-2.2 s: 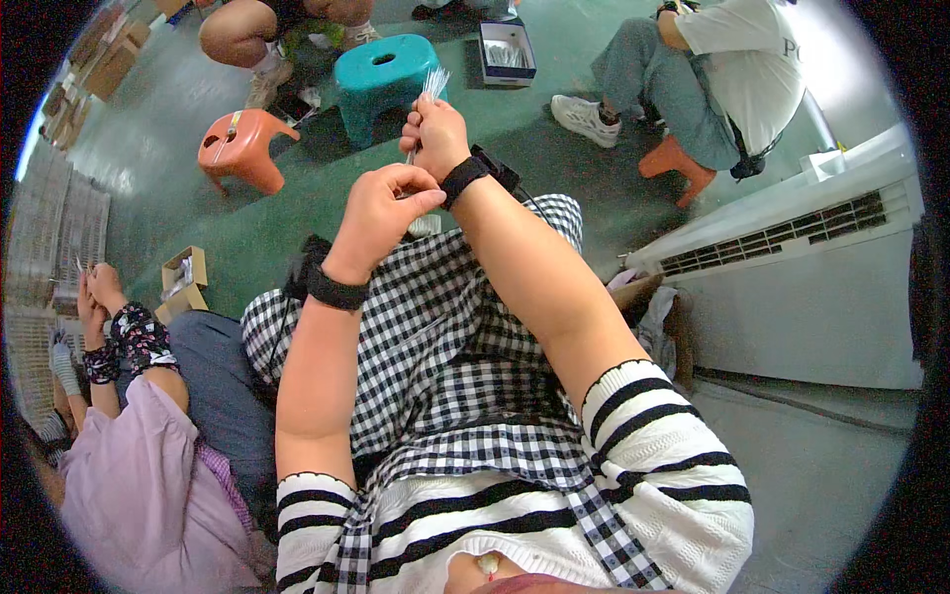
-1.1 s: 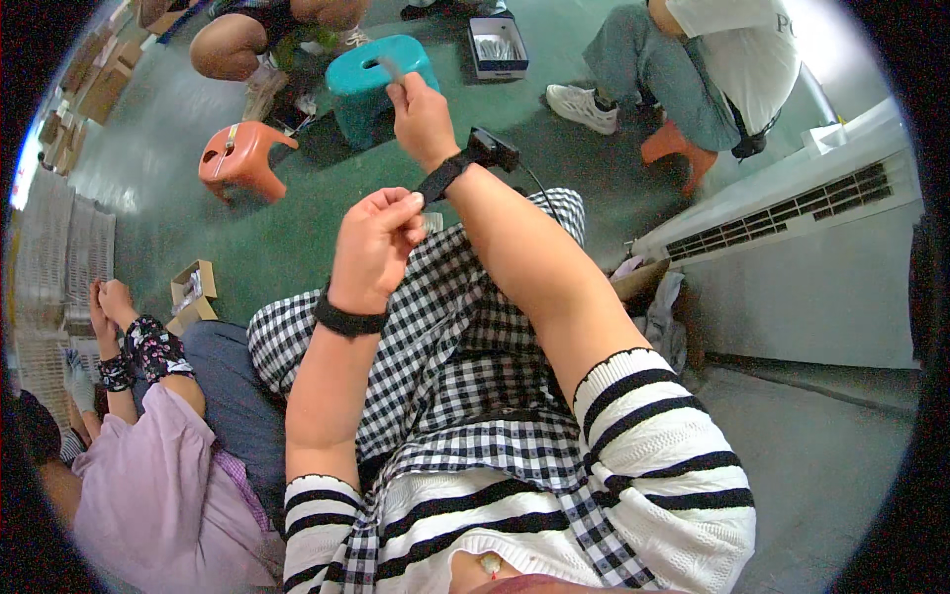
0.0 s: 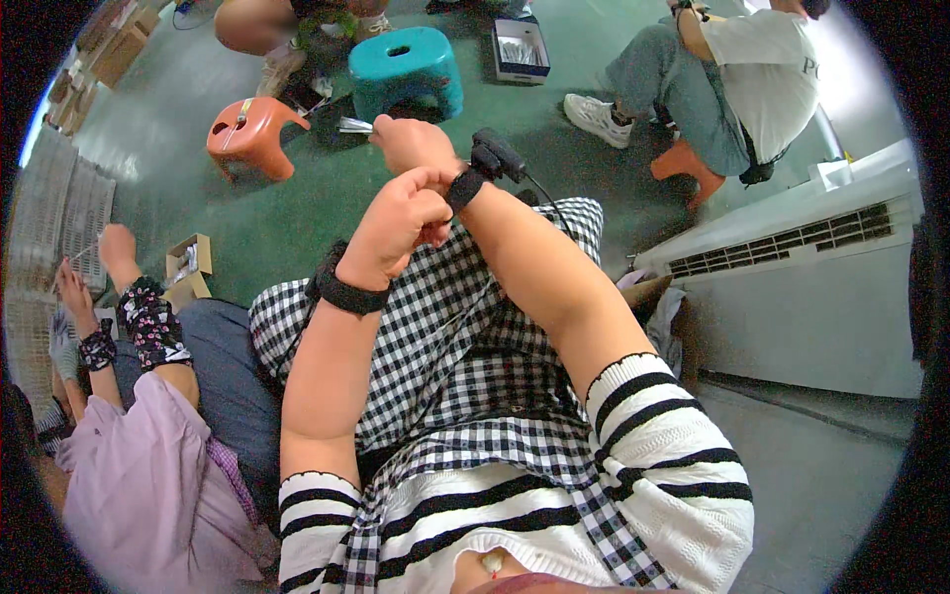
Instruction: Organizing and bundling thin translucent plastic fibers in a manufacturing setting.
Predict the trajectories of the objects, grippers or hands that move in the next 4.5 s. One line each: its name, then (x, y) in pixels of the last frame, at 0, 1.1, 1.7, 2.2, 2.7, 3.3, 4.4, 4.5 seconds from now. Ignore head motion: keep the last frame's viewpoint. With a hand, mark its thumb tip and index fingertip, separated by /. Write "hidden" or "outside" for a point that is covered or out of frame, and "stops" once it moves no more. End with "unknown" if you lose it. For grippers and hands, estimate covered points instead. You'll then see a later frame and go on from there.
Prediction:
bundle of translucent plastic fibers: (367, 128) (411, 94) (408, 91) (403, 94) (387, 108) (406, 101) (398, 104) (398, 104)
left hand: (447, 207)/(459, 186) (416, 176)/(421, 155) (436, 185)/(439, 173) (439, 172)/(441, 168) (427, 172)/(430, 166) (431, 167)/(435, 160) (434, 210)/(453, 192) (435, 208)/(454, 191)
right hand: (377, 139)/(390, 136) (401, 99)/(399, 116) (399, 97)/(397, 115) (391, 105)/(391, 122) (380, 126)/(387, 137) (394, 108)/(396, 123) stops

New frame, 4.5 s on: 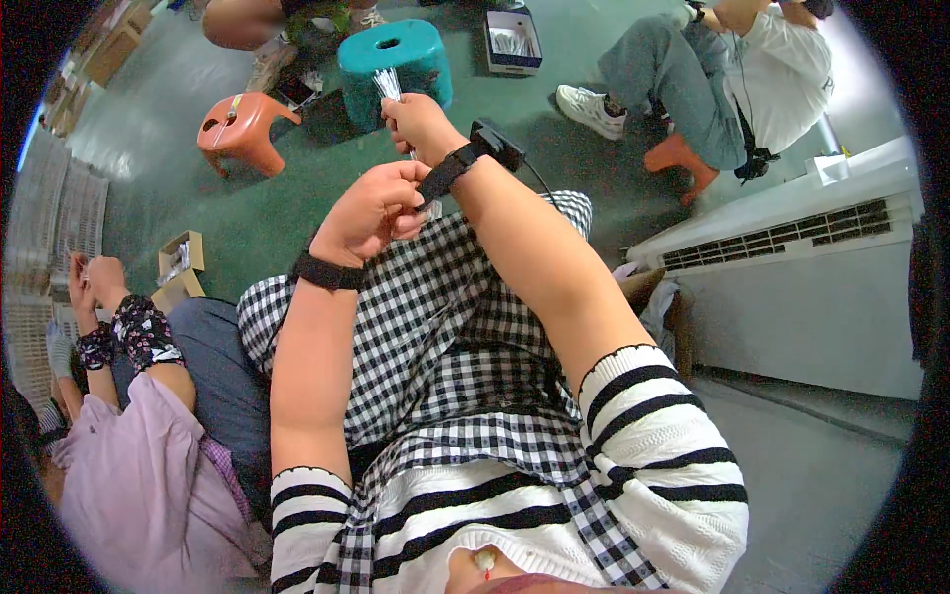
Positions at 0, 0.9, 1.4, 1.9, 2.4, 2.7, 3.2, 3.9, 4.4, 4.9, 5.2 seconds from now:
bundle of translucent plastic fibers: (390, 94) (361, 124) (371, 118) (371, 111) (390, 102) (384, 103) (428, 105) (353, 129) (345, 197) (358, 148) (352, 172)
left hand: (425, 200)/(444, 182) (437, 187)/(435, 164) (441, 193)/(453, 174) (425, 183)/(431, 169) (415, 169)/(414, 139) (429, 178)/(424, 169) (396, 135)/(384, 139) (292, 116)/(289, 117) (319, 106)/(314, 106) (412, 131)/(406, 124) (417, 133)/(402, 134)
right hand: (382, 102)/(385, 117) (372, 140)/(377, 140) (378, 131)/(388, 133) (368, 122)/(378, 126) (367, 118)/(374, 132) (373, 109)/(374, 127) (424, 69)/(421, 80) (337, 147)/(349, 155) (327, 229)/(341, 230) (335, 157)/(343, 162) (332, 201)/(345, 204)

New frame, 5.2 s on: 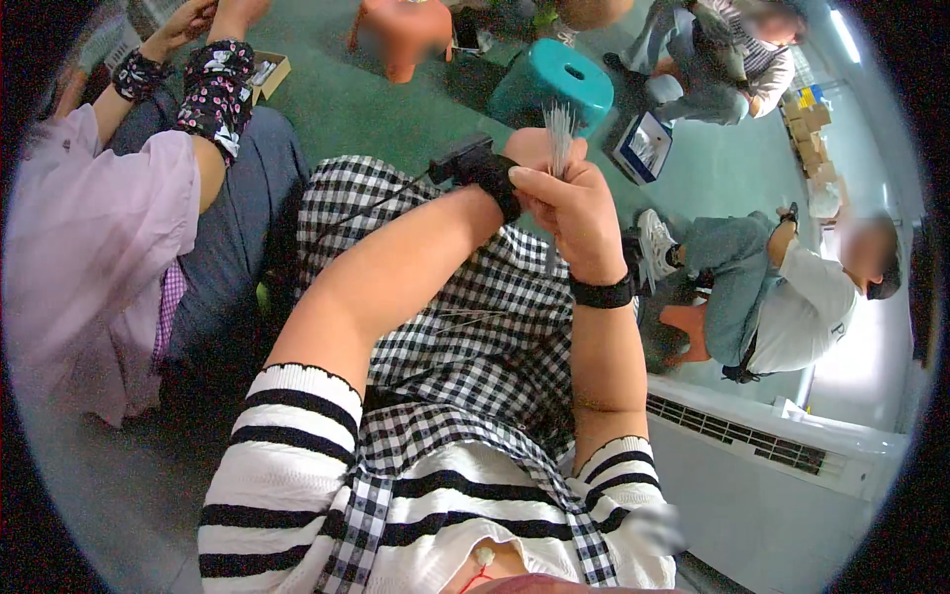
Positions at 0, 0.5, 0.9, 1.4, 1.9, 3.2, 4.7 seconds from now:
bundle of translucent plastic fibers: (558, 166) (546, 181) (547, 180) (500, 166) (510, 175) (604, 136) (529, 61)
left hand: (574, 169)/(560, 159) (557, 146)/(547, 142) (558, 124)/(547, 123) (534, 179)/(542, 190) (588, 148)/(581, 150) (579, 152)/(575, 168) (530, 71)/(541, 79)
right hand: (522, 169)/(528, 181) (511, 190)/(517, 201) (513, 191)/(521, 195) (490, 204)/(520, 191) (499, 197)/(519, 176) (609, 139)/(598, 131) (513, 155)/(509, 174)

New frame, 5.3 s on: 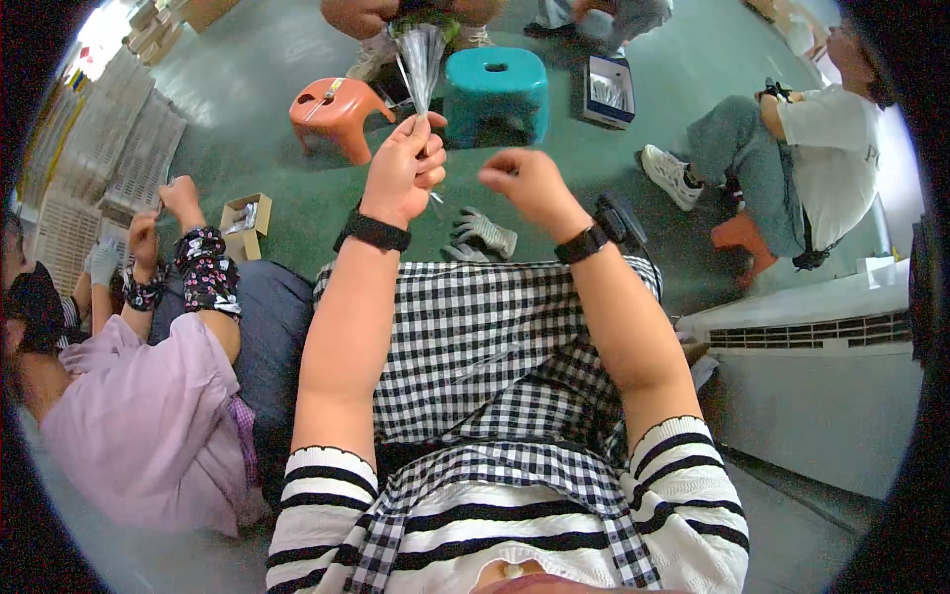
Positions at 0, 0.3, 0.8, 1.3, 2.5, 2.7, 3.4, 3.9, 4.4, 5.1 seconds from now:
bundle of translucent plastic fibers: (422, 107) (483, 128) (492, 129) (427, 122) (459, 128) (461, 128) (466, 132) (481, 136) (441, 116) (515, 138)
left hand: (423, 116)/(437, 123) (478, 144)/(488, 157) (488, 146)/(499, 157) (450, 125)/(447, 144) (487, 149)/(487, 162) (489, 150)/(491, 162) (495, 149)/(502, 161) (499, 151)/(504, 165) (450, 129)/(453, 138) (494, 160)/(485, 160)
right hand: (481, 179)/(488, 175) (508, 124)/(503, 123) (526, 117)/(523, 124) (589, 100)/(586, 102) (499, 134)/(497, 130) (509, 122)/(507, 106) (512, 126)/(500, 127) (532, 110)/(525, 117) (428, 221)/(437, 236) (480, 163)/(478, 177)

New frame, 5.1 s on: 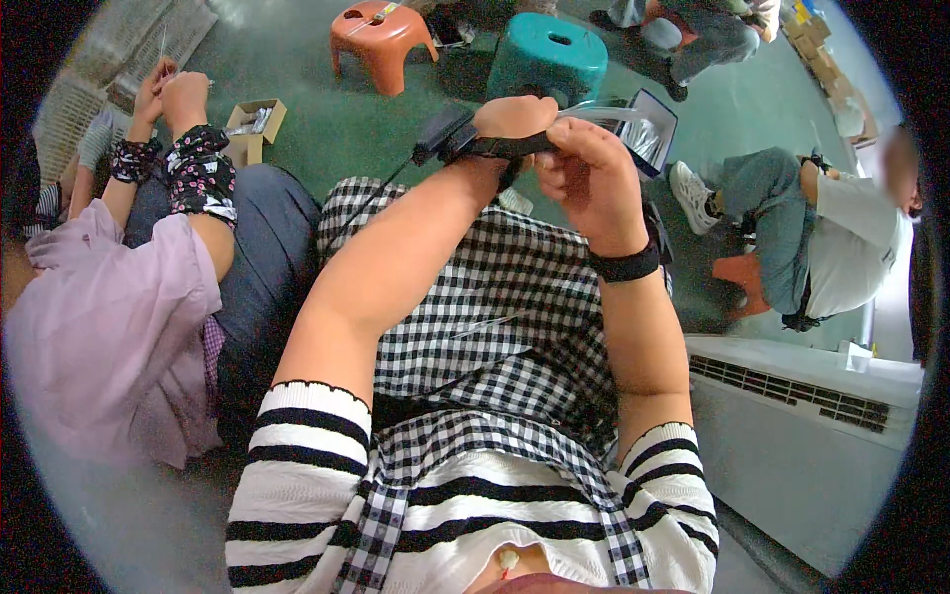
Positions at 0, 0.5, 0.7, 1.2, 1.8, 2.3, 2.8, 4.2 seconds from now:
bundle of translucent plastic fibers: (579, 113) (586, 125) (573, 115) (571, 111) (566, 109) (534, 91) (544, 115) (486, 60)
left hand: (552, 127)/(541, 124) (569, 158)/(550, 176) (548, 123)/(533, 117) (540, 122)/(537, 121) (535, 120)/(530, 120) (511, 107)/(505, 108) (512, 130)/(504, 125) (517, 72)/(522, 81)
right hand: (562, 126)/(554, 139) (523, 135)/(517, 150) (512, 155)/(516, 174) (507, 158)/(509, 175) (489, 182)/(509, 197) (453, 221)/(464, 147) (487, 184)/(485, 163) (476, 180)/(488, 165)

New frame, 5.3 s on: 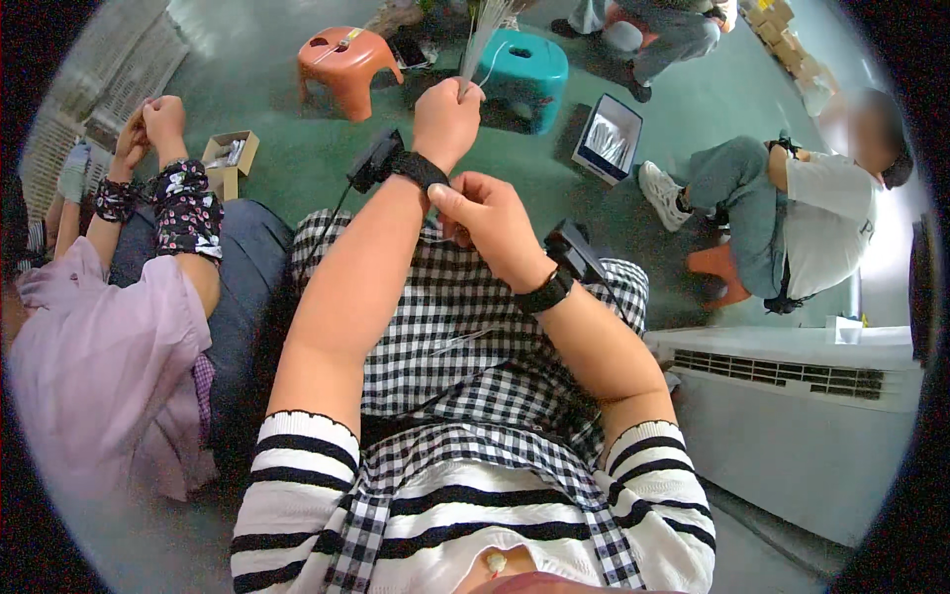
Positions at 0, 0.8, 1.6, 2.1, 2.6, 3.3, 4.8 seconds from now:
bundle of translucent plastic fibers: (469, 71) (483, 75) (510, 110) hidden hidden hidden hidden
left hand: (476, 89)/(475, 97) (480, 93)/(477, 100) (505, 129)/(498, 138) (529, 184)/(529, 183) (524, 198)/(528, 192) (523, 231)/(532, 225) (540, 226)/(537, 230)
right hand: (436, 189)/(445, 209) (437, 192)/(451, 204) (458, 197)/(460, 185) (496, 170)/(502, 166) (493, 168)/(493, 163) (493, 159)/(494, 163) (498, 198)/(485, 192)

